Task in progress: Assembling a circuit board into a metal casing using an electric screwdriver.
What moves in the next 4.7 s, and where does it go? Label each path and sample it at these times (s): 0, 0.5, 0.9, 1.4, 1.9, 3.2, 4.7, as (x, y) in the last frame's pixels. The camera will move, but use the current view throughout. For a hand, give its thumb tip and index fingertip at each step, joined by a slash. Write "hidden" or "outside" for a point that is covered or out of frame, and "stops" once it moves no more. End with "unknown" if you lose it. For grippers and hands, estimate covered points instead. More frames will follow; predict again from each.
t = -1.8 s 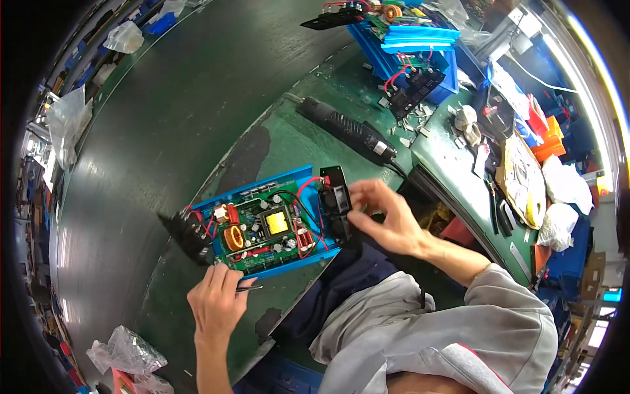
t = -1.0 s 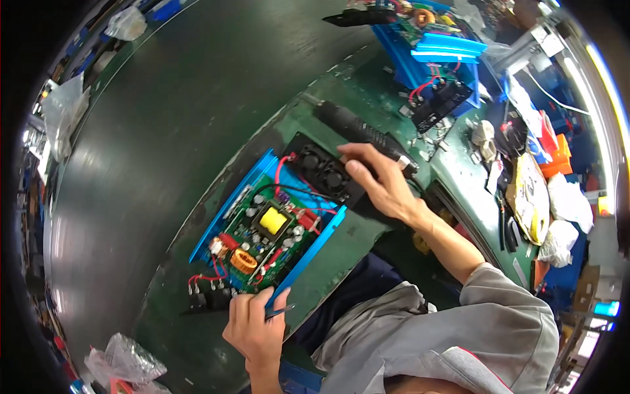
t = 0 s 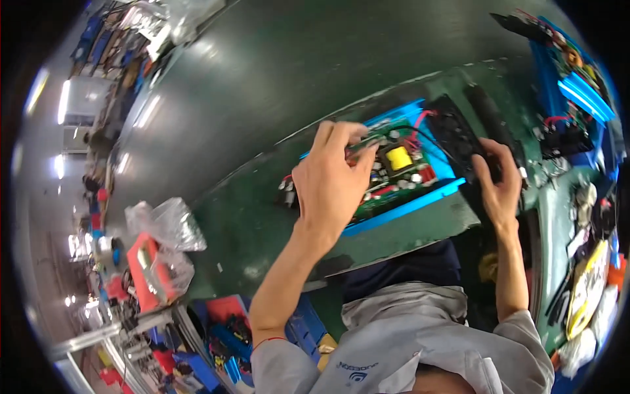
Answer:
black electric screwdriver: (492, 123) (492, 123) (492, 123) (492, 123) (492, 123) (413, 267) (439, 271)
metal tweezers: (362, 148) (218, 277) (299, 246) (336, 247) (360, 213) (313, 182) (360, 219)
left hand: (364, 147)/(353, 140) (218, 272)/(214, 272) (292, 253)/(293, 249) (339, 237)/(374, 229) (379, 214)/(375, 201) (348, 181)/(337, 172) (387, 202)/(387, 195)
right hand: (473, 161)/(478, 144) (495, 188)/(501, 174) (421, 244)/(419, 229) (423, 222)/(419, 212) (431, 225)/(425, 219) (418, 303)/(423, 271) (461, 268)/(418, 289)

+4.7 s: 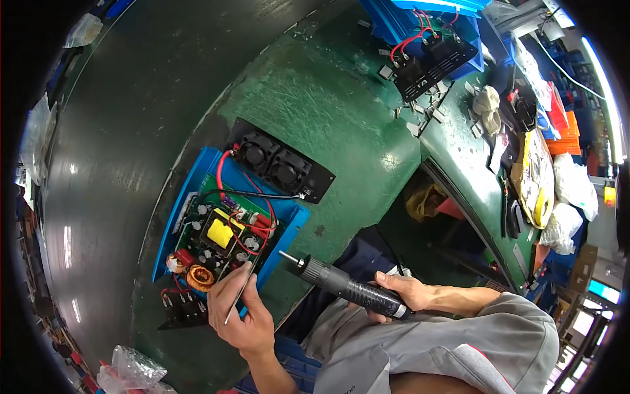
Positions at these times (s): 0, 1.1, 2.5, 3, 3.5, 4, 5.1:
black electric screwdriver: (352, 288) (353, 288) (371, 255) (366, 254) (368, 253) (368, 251) (371, 247)
metal tweezers: (241, 291) (273, 280) (187, 338) stops
clear plastic bag of metal pieces: (135, 367) (135, 367) (135, 367) (131, 360) (142, 366) (143, 364) (149, 353)
left hand: (244, 276)/(237, 272) (264, 272)/(255, 260) (127, 367)/(112, 370) (119, 390)/(122, 390) outside (131, 372)/(138, 384) (148, 384)/(147, 384)
right hand: (375, 270)/(347, 306) (378, 269)/(347, 306) (396, 252)/(373, 264) (391, 252)/(369, 261) (391, 251)/(370, 262) (390, 251)/(367, 258) (390, 249)/(365, 252)

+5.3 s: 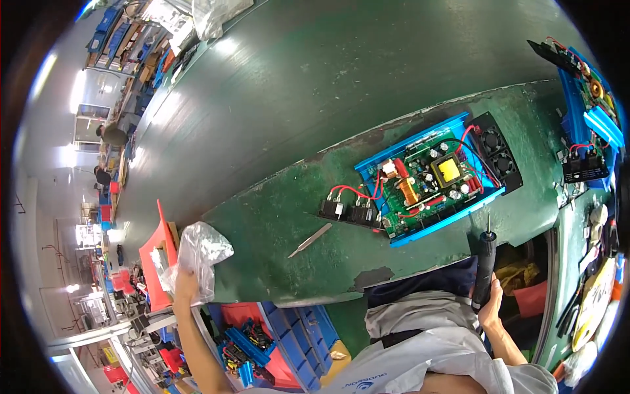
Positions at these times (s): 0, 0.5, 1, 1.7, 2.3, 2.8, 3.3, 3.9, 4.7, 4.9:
black electric screwdriver: (484, 269) (483, 268) (486, 271) (483, 270) (482, 270) (478, 268) (482, 268) (481, 267) (492, 276) (492, 282)
handful of small metal strips: hidden hidden hidden hidden hidden hidden (167, 246) (177, 236) (276, 227) (276, 227)
left hand: (190, 268)/(187, 267) (186, 252)/(181, 253) (194, 232)/(187, 236) (189, 232)/(186, 233) (189, 230)/(185, 235) (187, 233)/(186, 231) (166, 241)/(165, 246) (189, 228)/(189, 227) (185, 190)/(185, 193) (174, 205)/(172, 209)
right hand: (496, 280)/(474, 274) (495, 279)/(472, 277) (497, 281)/(475, 278) (494, 280)/(471, 276) (493, 278)/(469, 277) (494, 278)/(468, 278) (494, 277)/(469, 277) (495, 277)/(472, 274) (499, 285)/(479, 285) (500, 293)/(481, 291)

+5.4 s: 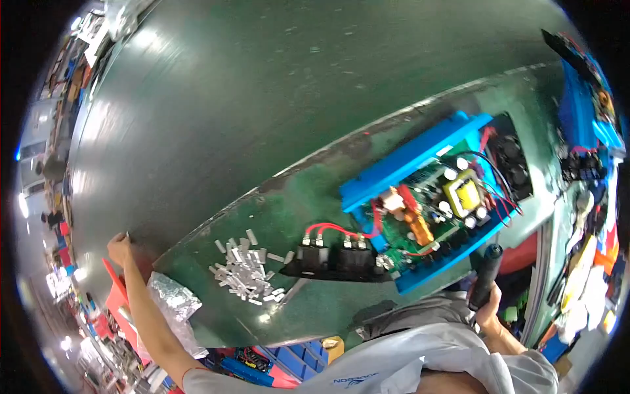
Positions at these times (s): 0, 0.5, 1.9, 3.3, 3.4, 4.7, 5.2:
blue metal casing with circuit board: (431, 205) (431, 205) (413, 188) (426, 193) stops
black electric screwdriver: (484, 277) (453, 284) (432, 300) (434, 305) (434, 305) (421, 291) (444, 279)
left hand: (122, 231)/(118, 231) (104, 222)/(105, 216) (374, 250)/(374, 240) (401, 280)/(412, 262) (405, 284)/(419, 263) (422, 275)/(421, 257) (315, 306)/(303, 291)
right hand: (494, 284)/(472, 279) (455, 307)/(450, 294) (452, 304)/(429, 305) (462, 298)/(419, 324) (460, 299)/(422, 321) (442, 291)/(416, 299) (452, 301)/(443, 283)

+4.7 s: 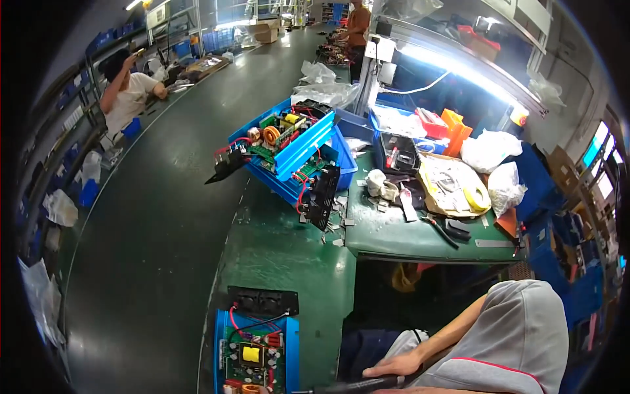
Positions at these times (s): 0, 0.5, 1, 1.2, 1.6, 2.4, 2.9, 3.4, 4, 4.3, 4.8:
blue metal casing with circuit board: (256, 357) (256, 357) (256, 357) (256, 357) (256, 357) (248, 367) (242, 366) (250, 359) stops
black electric screwdriver: (354, 386) (361, 362) (367, 350) (366, 353) (360, 364) (342, 381) (351, 383) (362, 379) (363, 374) (371, 347) (364, 342)
left hand: outside outside outside outside outside (254, 393)/(251, 389) (256, 393)/(256, 388) outside/(275, 390) (291, 393)/(280, 386) outside outside
right hand: (363, 373)/(365, 389) (382, 366)/(370, 361) (384, 361)/(380, 356) (383, 362)/(380, 358) (383, 372)/(367, 362) (365, 372)/(356, 375) (356, 363)/(380, 388) (363, 360)/outside (367, 354)/(375, 386) (382, 334)/(375, 355) (374, 330)/(365, 349)

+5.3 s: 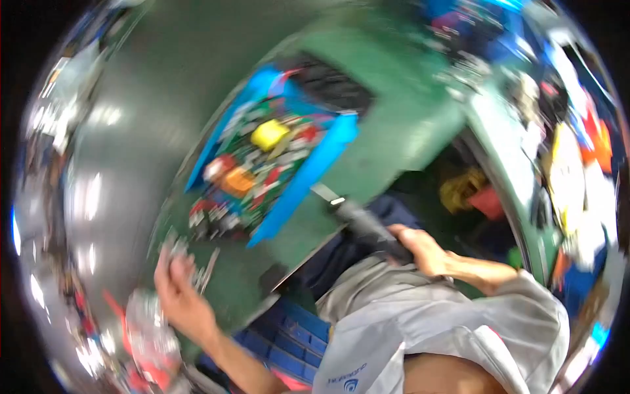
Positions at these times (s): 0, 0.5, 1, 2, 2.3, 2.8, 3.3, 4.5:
blue metal casing with circuit board: (268, 156) (268, 156) (266, 155) (272, 138) (273, 131) (269, 132) (212, 114) (56, 165)
black electric screwdriver: (374, 231) (336, 237) (328, 237) (374, 244) (375, 245) (370, 247) (400, 226) (404, 157)
left hand: (172, 266)/(166, 255) (245, 184)/(245, 175) (244, 178)/(248, 172) (276, 191)/(277, 184) (272, 202)/(283, 186) (289, 211)/(284, 193) (261, 158)/(250, 141) (260, 111)/(255, 101)
right hand: (396, 234)/(377, 236) (385, 240)/(367, 247) (381, 233)/(359, 243) (393, 220)/(363, 267) (395, 220)/(364, 266) (392, 228)/(360, 263) (424, 218)/(401, 241) (483, 0)/outside

